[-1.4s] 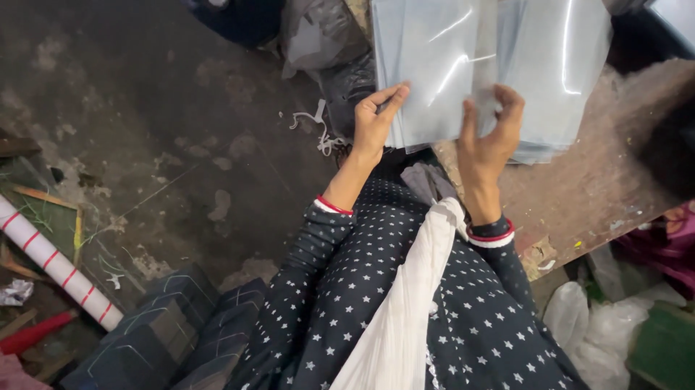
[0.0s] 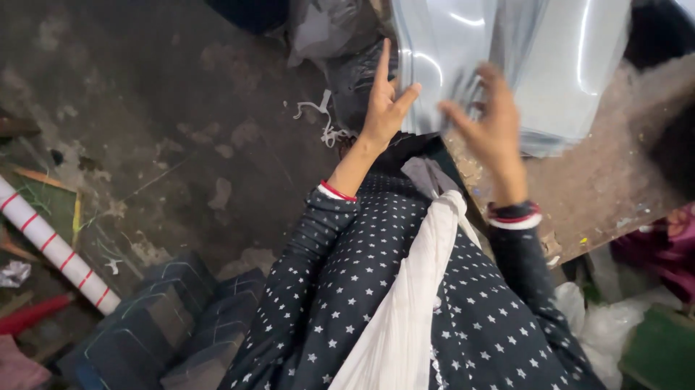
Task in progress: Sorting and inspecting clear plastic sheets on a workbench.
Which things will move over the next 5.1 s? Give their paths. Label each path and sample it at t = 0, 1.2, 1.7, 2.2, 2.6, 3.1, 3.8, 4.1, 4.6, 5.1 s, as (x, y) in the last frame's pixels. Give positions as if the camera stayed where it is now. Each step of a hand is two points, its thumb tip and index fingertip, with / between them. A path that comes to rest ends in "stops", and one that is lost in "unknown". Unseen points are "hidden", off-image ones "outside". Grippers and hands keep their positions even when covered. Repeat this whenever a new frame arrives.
clear plastic sheet: hidden hidden hidden (530, 57) (569, 61) (569, 61) (569, 61) (569, 61) hidden hidden
left hand: (418, 88)/(386, 40) (406, 91)/(403, 61) (409, 87)/(415, 70) (410, 90)/(412, 70) (410, 89)/(414, 71) (411, 90)/(413, 69) (431, 85)/(434, 71) (436, 84)/(439, 67) (410, 86)/(402, 66) (406, 90)/(403, 63)
right hand: (447, 101)/(484, 61) (536, 96)/(545, 79) (462, 107)/(483, 95) (566, 91)/(579, 71) (516, 107)/(524, 95) (471, 104)/(492, 85) (435, 103)/(467, 72) (455, 101)/(469, 77) (609, 88)/(605, 71) (582, 93)/(583, 74)

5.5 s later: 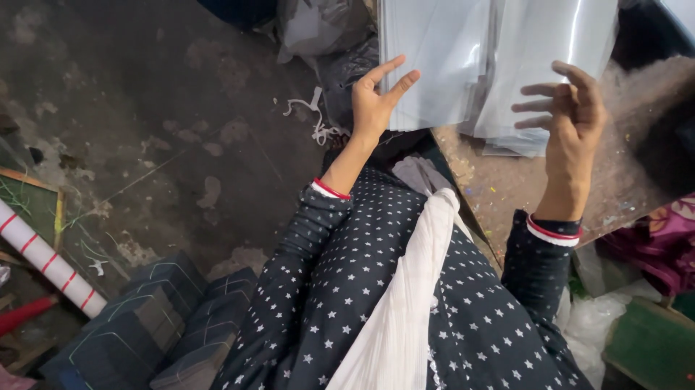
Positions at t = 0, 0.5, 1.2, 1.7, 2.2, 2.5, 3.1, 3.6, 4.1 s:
stack of clear plastic sheets: (432, 52) (423, 50) (422, 52) (422, 55) (421, 55) (416, 56) (425, 58) (417, 57) (416, 56)
clear plastic sheet: (543, 60) (571, 56) hidden hidden hidden hidden hidden hidden hidden
clear plastic sheet: hidden hidden (502, 56) (569, 61) hidden hidden hidden hidden hidden
clear plastic sheet: hidden hidden hidden hidden (446, 55) (567, 63) (567, 66) hidden hidden
clear plastic sheet: hidden hidden hidden hidden hidden hidden (444, 58) (581, 63) (565, 60)
left hand: (415, 76)/(403, 60) (406, 82)/(396, 62) (404, 86)/(395, 67) (396, 95)/(393, 62) (395, 97)/(389, 61) (394, 98)/(389, 62) (401, 95)/(391, 60) (388, 99)/(383, 62) (382, 102)/(363, 61)
right hand: (559, 91)/(552, 70) (606, 98)/(618, 81) (525, 90)/(533, 76) (467, 106)/(486, 94) (493, 92)/(498, 87) (602, 104)/(609, 92) (467, 93)/(482, 88) (597, 101)/(611, 90) (435, 105)/(464, 84)

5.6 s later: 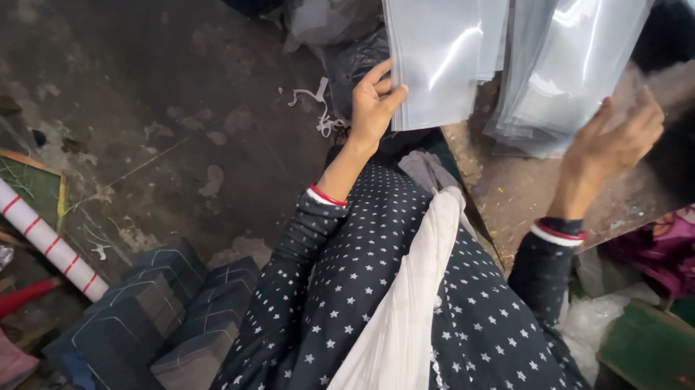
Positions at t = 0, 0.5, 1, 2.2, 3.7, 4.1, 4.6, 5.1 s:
clear plastic sheet: hidden (456, 56) (580, 64) hidden hidden hidden hidden hidden
clear plastic sheet: hidden hidden hidden hidden hidden (562, 50) (577, 54) (577, 54)
left hand: (406, 89)/(400, 58) (404, 89)/(400, 62) (407, 85)/(408, 65) (408, 70)/(409, 62) (397, 69)/(407, 67) (388, 69)/(400, 64) (392, 75)/(407, 72) (400, 77)/(412, 76)
right hand: (609, 100)/(624, 91) (490, 86)/(499, 74) (458, 97)/(483, 72) (635, 66)/(638, 56) (414, 92)/(430, 69) (611, 78)/(612, 57) (455, 102)/(468, 90) (492, 87)/(499, 83)

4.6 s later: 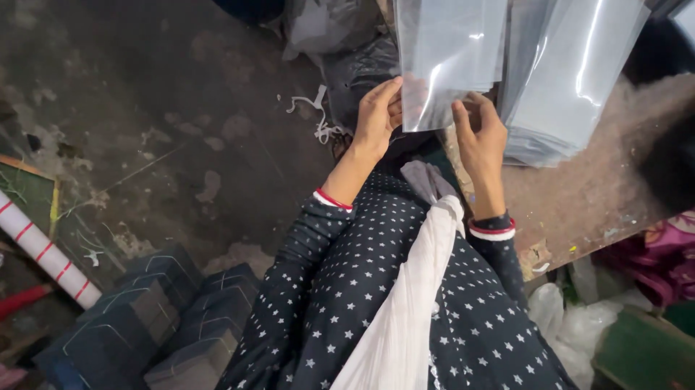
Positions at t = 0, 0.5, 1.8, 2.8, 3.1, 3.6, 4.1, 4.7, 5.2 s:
stack of clear plastic sheets: hidden hidden (462, 19) (472, 37) (485, 35) (461, 70) (461, 59) stops
clear plastic sheet: hidden hidden (593, 65) (609, 88) (609, 88) (609, 88) (609, 88) (609, 88) hidden
clear plastic sheet: hidden hidden hidden hidden hidden hidden hidden (492, 59) (557, 62)
left hand: (395, 82)/(410, 80) (403, 84)/(414, 84) (402, 76)/(411, 75) (433, 89)/(421, 49) (442, 89)/(418, 49) (428, 88)/(438, 80) (427, 85)/(435, 72) (421, 73)/(431, 65) (432, 85)/(434, 66)
right hand: (456, 109)/(469, 98) (493, 95)/(499, 92) (560, 138)/(536, 166) (491, 67)/(493, 66) (507, 73)/(522, 58) (486, 102)/(501, 94) (483, 103)/(518, 73) (523, 88)/(533, 62) (577, 77)/(599, 48)

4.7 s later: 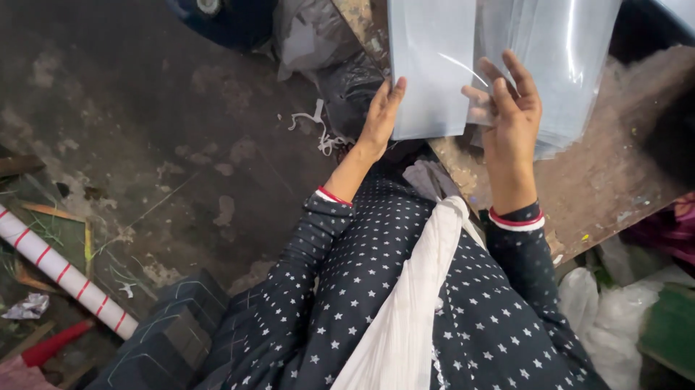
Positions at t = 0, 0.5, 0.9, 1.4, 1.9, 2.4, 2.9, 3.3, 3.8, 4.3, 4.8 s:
stack of clear plastic sheets: (432, 61) (432, 58) (431, 54) (429, 56) (431, 54) (430, 57) (434, 58) (420, 59) (419, 60) (413, 63) (413, 60)
clear plastic sheet: (467, 56) (530, 50) (551, 60) (551, 60) hidden hidden hidden hidden hidden hidden hidden
clear plastic sheet: hidden hidden hidden hidden (522, 52) (552, 61) (552, 61) hidden hidden hidden hidden
clear plastic sheet: hidden hidden hidden hidden hidden hidden hidden (465, 52) (556, 56) (556, 56) hidden
clear plastic sheet: hidden hidden hidden hidden hidden hidden hidden hidden hidden (426, 62) (539, 49)
left hand: (399, 79)/(410, 70) (412, 90)/(414, 70) (414, 85)/(414, 70) (415, 83)/(413, 67) (405, 73)/(410, 64) (391, 79)/(405, 75) (406, 79)/(408, 72) (388, 77)/(393, 70) stops
right hand: (500, 80)/(507, 53) (551, 63)/(569, 31) (546, 95)/(572, 70) (452, 102)/(469, 76) (556, 72)/(554, 63) (443, 100)/(475, 78) (464, 92)/(478, 72) (489, 70)/(488, 54) (517, 87)/(530, 61) (461, 73)/(464, 62) (555, 85)/(568, 65)

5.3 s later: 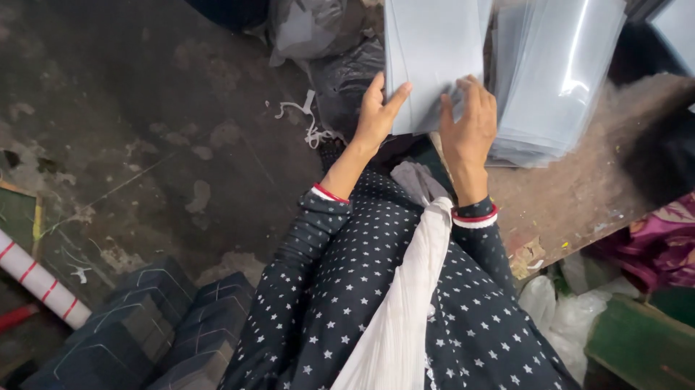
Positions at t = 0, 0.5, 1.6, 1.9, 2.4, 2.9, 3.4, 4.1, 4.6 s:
clear plastic sheet: hidden hidden hidden hidden hidden (574, 60) (567, 76) hidden hidden
clear plastic sheet: hidden hidden hidden hidden hidden hidden hidden (586, 68) (575, 83)
left hand: (409, 85)/(408, 75) (415, 98)/(408, 70) (416, 91)/(411, 71) (412, 91)/(408, 69) (408, 93)/(403, 71) (396, 76)/(405, 73) (410, 77)/(421, 78) (405, 74)/(410, 76) (401, 79)/(403, 87)
right hand: (446, 98)/(463, 82) (424, 105)/(444, 82) (433, 113)/(435, 94) (611, 77)/(633, 57) (459, 93)/(488, 66) (598, 99)/(617, 86) (413, 103)/(449, 69) (615, 90)/(611, 89) (478, 98)/(483, 88)

